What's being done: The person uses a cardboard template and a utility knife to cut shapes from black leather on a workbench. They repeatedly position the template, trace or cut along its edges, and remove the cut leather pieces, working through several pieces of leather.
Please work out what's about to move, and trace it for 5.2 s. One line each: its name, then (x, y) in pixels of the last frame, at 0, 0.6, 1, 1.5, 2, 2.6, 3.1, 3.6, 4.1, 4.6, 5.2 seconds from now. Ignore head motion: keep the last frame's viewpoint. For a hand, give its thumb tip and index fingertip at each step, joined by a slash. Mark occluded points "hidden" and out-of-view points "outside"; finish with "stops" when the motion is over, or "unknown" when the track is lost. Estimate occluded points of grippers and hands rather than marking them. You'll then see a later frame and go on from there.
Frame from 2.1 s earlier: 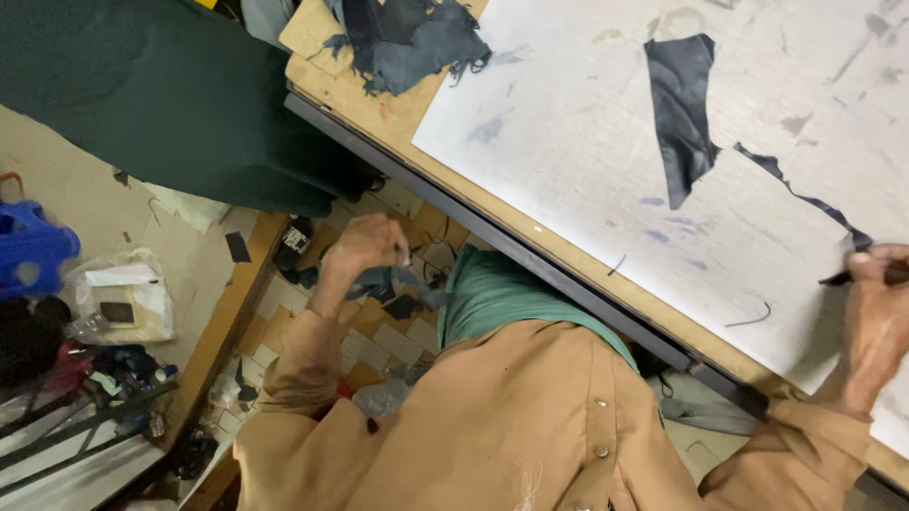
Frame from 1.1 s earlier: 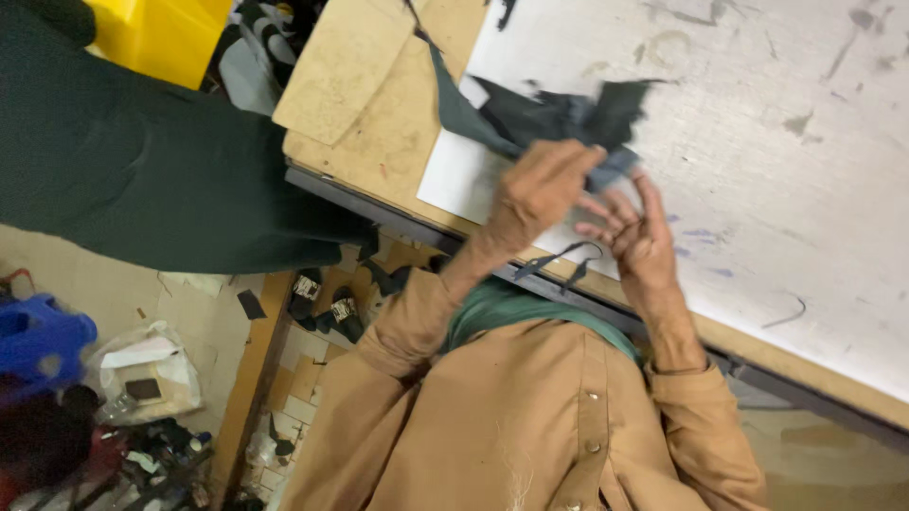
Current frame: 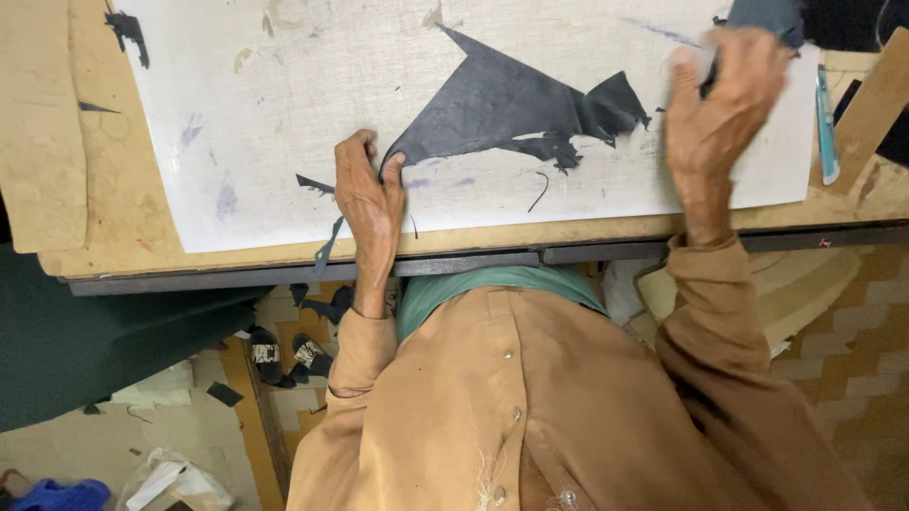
teal utility knife: (825, 128) (825, 128) (825, 128) (825, 128) (825, 128) (825, 128) (825, 128) (825, 128) (825, 128) (825, 128) (863, 110)
short brown cardboard template: (869, 111) (869, 111) (869, 111) (854, 112) (603, 121) (466, 149) (482, 128) stops
ragged blue-grey leather scrap: (764, 20) (745, 46) stops
left hand: (402, 153)/(380, 144) (456, 189)/(413, 131) (589, 223)/(566, 132) (445, 206)/(402, 148) (397, 194)/(375, 159) (419, 191)/(421, 161) (426, 179)/(434, 139) (421, 170)/(439, 140) stops
right hand: (684, 64)/(725, 43) (721, 141)/(753, 122) (826, 157)/(896, 144) (825, 130)/(869, 125) (662, 104)/(655, 93) (831, 135)/(831, 137) (834, 123)/(839, 115) (812, 114)/(828, 111) (838, 117)/(846, 103) (828, 98)/(831, 93) (846, 120)/(861, 120)

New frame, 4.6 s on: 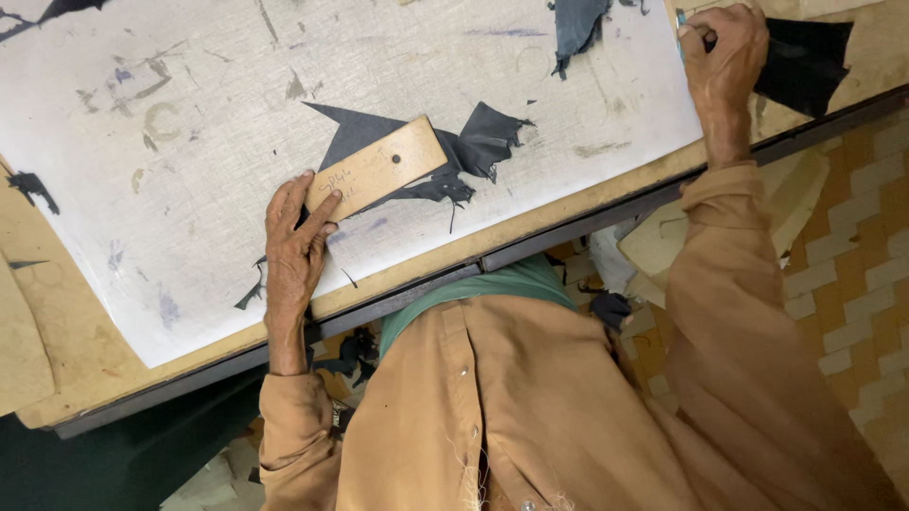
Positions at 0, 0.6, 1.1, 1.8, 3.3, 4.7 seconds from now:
teal utility knife: (682, 28) (712, 36) (436, 146) (482, 252) (420, 179) (457, 165)
left hand: (336, 224)/(342, 194) (333, 223)/(343, 193) (405, 194)/(423, 163) (418, 182)/(427, 161) (402, 177)/(421, 158) (341, 241)/(331, 212)
right hand: (692, 30)/(693, 25) (718, 44)/(729, 40) (449, 141)/(450, 124) (492, 239)/(485, 224) (419, 208)/(376, 208) (462, 172)/(462, 152)

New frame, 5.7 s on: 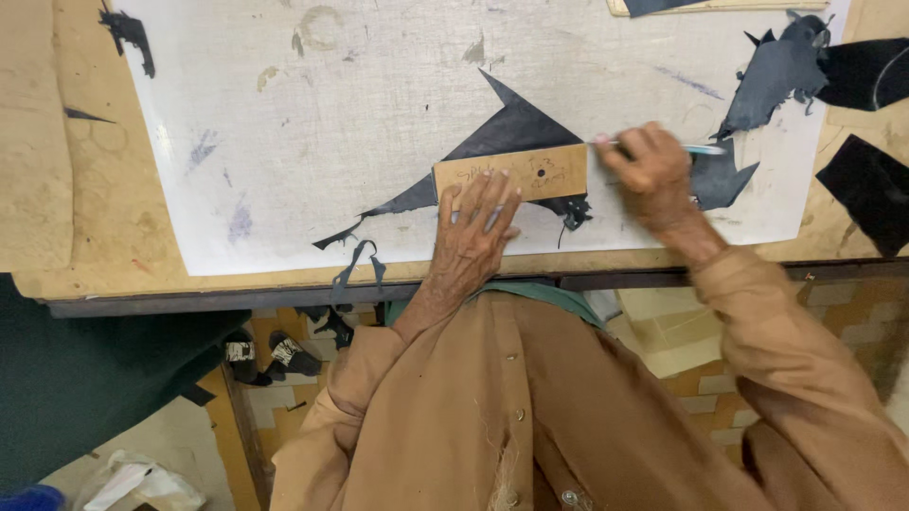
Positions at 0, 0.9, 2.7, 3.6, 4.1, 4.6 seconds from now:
teal utility knife: (675, 148) (687, 245) hidden (658, 149) (529, 235) (590, 133)
short brown cardboard template: (510, 177) (507, 122) (354, 315) (252, 122) stops
black leather piece with chalk oval: hidden hidden hidden (498, 191) (482, 212) (472, 180)
left hand: (512, 230)/(514, 186) (462, 168)/(475, 150) (339, 336)/(336, 321) (270, 184)/(239, 152) (453, 173)/(465, 167) (405, 195)/(397, 144)
right hand: (592, 148)/(595, 143) (669, 239)/(678, 236) unknown

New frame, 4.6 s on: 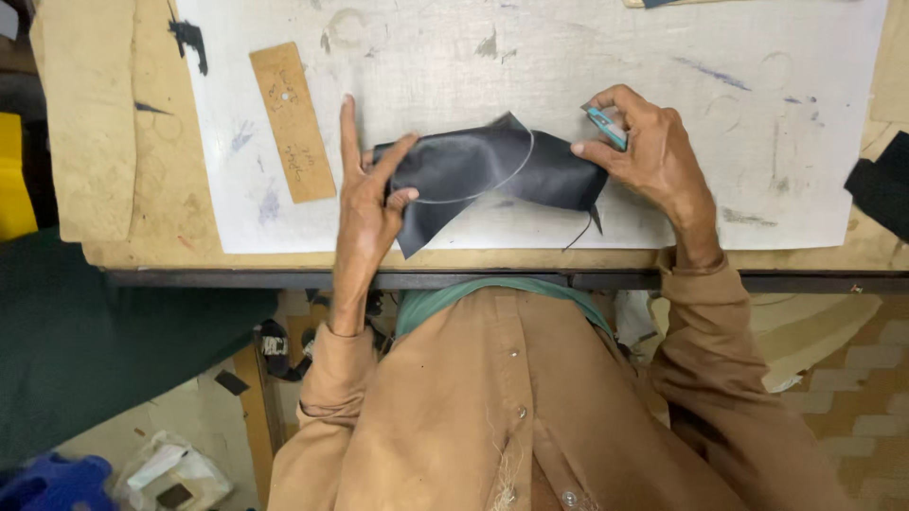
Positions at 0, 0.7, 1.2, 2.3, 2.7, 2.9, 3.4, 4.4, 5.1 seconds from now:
teal utility knife: (605, 126) (646, 160) (713, 116) (572, 284) (768, 242) (822, 257) (811, 252) (660, 197) (765, 232)
black leather piece with chalk oval: (483, 170) (485, 153) (487, 143) (496, 132) (504, 130) (516, 141) outside hidden hidden
left hand: (419, 183)/(411, 133) (401, 145)/(391, 141) (415, 195)/(388, 158) (368, 33)/(358, 59) (527, 130)/(531, 123) (549, 141)/(564, 123) outside (462, 111)/(441, 67) outside
right hand: (580, 145)/(598, 119) (598, 160)/(605, 155) (688, 129)/(689, 121) (560, 272)/(549, 245) (774, 223)/(780, 208) (828, 232)/(825, 225) (794, 219)/(796, 215) (659, 172)/(655, 161) (758, 206)/(755, 202)

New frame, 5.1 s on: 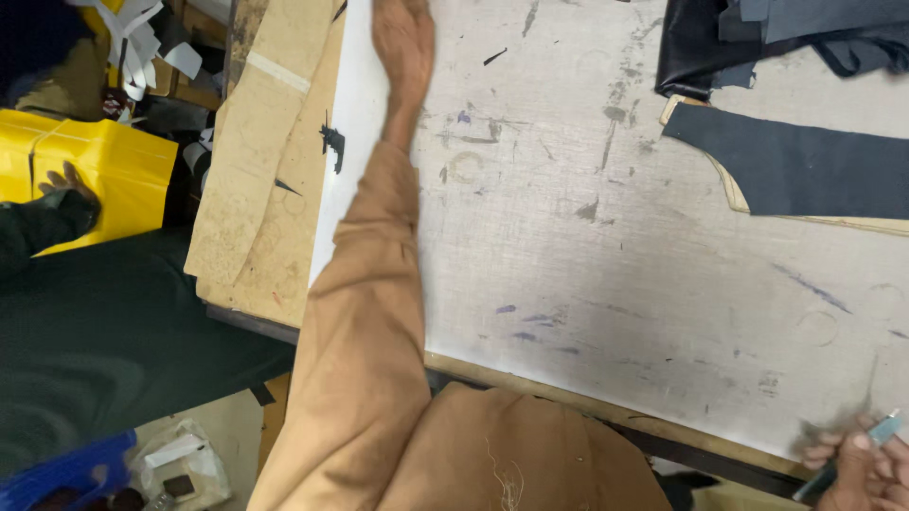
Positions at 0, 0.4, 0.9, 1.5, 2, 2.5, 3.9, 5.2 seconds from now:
teal utility knife: (849, 457) (811, 411) (653, 403) hidden hidden (707, 395) (724, 382) (873, 357)
large black leather piece with long tail: hidden hidden (566, 287) (545, 421) (531, 355) (564, 335) (597, 324) (586, 315)
left hand: outside outside (566, 359)/(584, 354) (527, 402)/(531, 384) (418, 296)/(413, 272) (459, 313)/(423, 283) (548, 343)/(509, 273) outside
right hand: (845, 426)/(842, 418) (796, 417)/(790, 410) (608, 387)/(627, 353) (636, 388)/(613, 341) (656, 400)/(658, 368) (668, 373)/(690, 378) (691, 363)/(721, 373) outside

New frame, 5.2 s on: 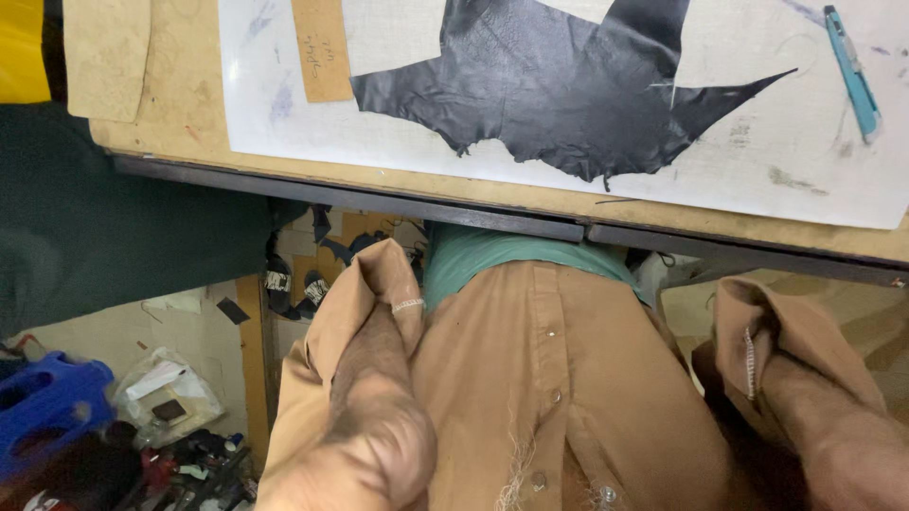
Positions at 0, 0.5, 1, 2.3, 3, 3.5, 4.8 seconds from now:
teal utility knife: (852, 74) (852, 74) (852, 74) (852, 74) (852, 74) (842, 52) (663, 156)
long cream cardboard template: hidden hidden hidden hidden (520, 248) (473, 191) (522, 100)
left hand: outside (382, 117)/(371, 80) (252, 42)/(246, 24) (658, 172)/(609, 80) (519, 242)/(535, 231) (383, 184)/(422, 170) (437, 142)/(455, 108)
right hand: outside (717, 74)/(753, 33) (800, 22)/outside outside (683, 259)/(657, 257) (816, 104)/(843, 76) (633, 154)/(653, 133)

